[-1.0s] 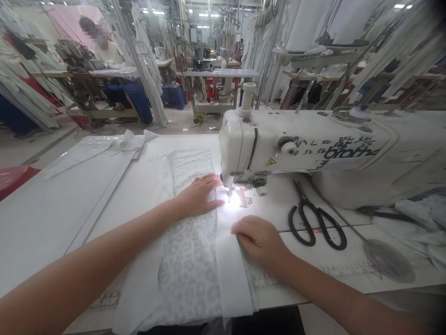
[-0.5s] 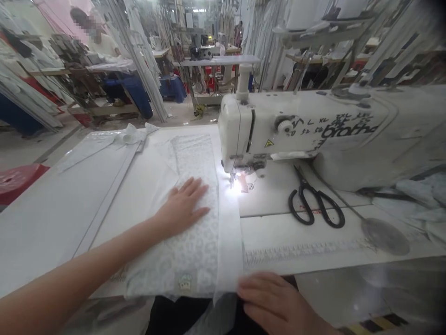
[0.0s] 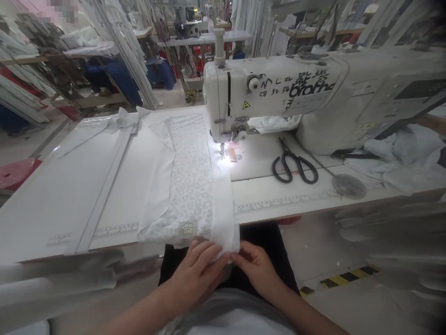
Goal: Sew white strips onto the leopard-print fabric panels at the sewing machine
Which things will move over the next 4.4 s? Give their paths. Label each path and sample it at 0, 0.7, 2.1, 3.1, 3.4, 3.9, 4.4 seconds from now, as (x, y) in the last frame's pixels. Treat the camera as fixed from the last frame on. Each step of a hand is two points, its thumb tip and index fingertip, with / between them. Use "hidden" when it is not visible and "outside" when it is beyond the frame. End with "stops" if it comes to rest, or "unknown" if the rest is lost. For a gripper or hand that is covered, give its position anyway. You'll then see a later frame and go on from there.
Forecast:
leopard-print fabric panel: (187, 181) (189, 181) (191, 181) (186, 172) (184, 173) (178, 168) (177, 155)
white fabric strip: (223, 197) (226, 200) (227, 204) (218, 178) (217, 168) (213, 155) (208, 140)
left hand: (219, 267)/(228, 257) (229, 266)/(239, 265) (222, 219)/(226, 210) (213, 185)/(220, 176) (215, 183)/(217, 168) (211, 164)/(213, 150) (213, 171)/(223, 167)
right hand: (229, 252)/(224, 253) (238, 268)/(238, 276) (244, 262)/(235, 266) (234, 210)/(225, 218) (230, 192)/(225, 198) (225, 167)/(223, 175) (225, 164)/(219, 169)

